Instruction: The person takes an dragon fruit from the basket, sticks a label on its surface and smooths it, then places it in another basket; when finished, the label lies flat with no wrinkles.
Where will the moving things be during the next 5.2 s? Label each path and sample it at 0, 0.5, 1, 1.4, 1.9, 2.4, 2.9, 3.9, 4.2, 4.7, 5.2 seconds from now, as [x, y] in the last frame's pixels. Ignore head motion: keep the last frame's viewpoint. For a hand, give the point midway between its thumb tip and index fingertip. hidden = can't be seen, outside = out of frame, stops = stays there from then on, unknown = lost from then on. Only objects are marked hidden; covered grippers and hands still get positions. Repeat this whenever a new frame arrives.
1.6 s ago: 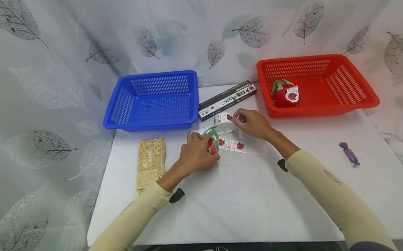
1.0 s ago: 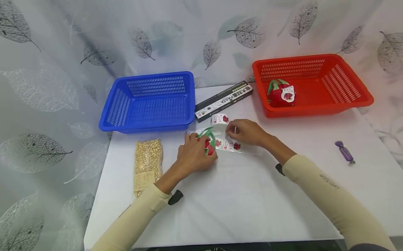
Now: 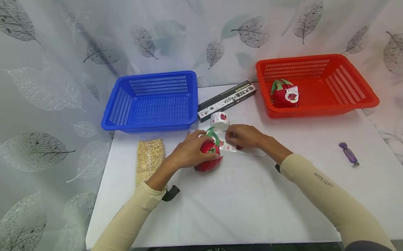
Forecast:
white label sticker with fruit picture: [234, 147] [231, 146] [235, 143] [239, 140] [241, 140] [247, 129] [246, 120] [202, 154] [199, 157] stops
left hand: [218, 149] [218, 149] [218, 149] [219, 149] [219, 149] [220, 148] [219, 148] [200, 141] [197, 148] [194, 150] [194, 154]
right hand: [229, 142] [230, 140] [236, 137] [240, 133] [242, 133] [254, 123] [253, 113] [206, 141] [202, 145] [202, 146] [202, 148]

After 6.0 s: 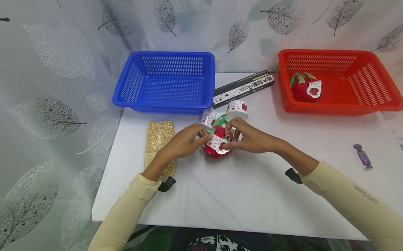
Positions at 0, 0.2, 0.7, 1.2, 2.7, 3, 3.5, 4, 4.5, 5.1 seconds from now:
red dragon fruit with green leaves: [218, 142] [218, 142] [218, 141] [219, 142] [216, 143] [216, 142] [218, 145] [215, 146] [235, 139] [308, 110]
white label sticker with fruit picture: [218, 144] [218, 144] [219, 144] [220, 145] [215, 144] [215, 144] [219, 147] [215, 149] [239, 141] [313, 111]
left hand: [211, 139] [211, 140] [211, 141] [212, 143] [209, 131] [208, 131] [208, 130] [207, 128] [220, 116] [280, 98]
right hand: [227, 142] [228, 142] [228, 143] [228, 143] [208, 144] [210, 144] [212, 147] [208, 149] [231, 142] [305, 112]

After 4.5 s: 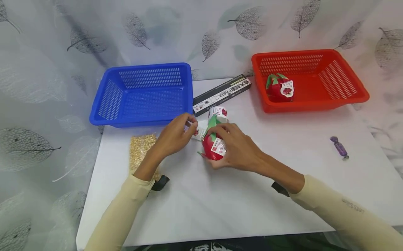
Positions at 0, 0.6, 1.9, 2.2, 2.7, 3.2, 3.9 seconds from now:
red dragon fruit with green leaves: [215, 145] [279, 110] [320, 76] [315, 82] [309, 85] stops
white label sticker with fruit picture: [219, 146] [285, 111] [324, 72] [318, 79] [318, 83] stops
left hand: [198, 124] [255, 100] [272, 97] stops
right hand: [211, 148] [278, 113] [319, 75] [313, 82] [310, 87] [310, 90] [308, 90]

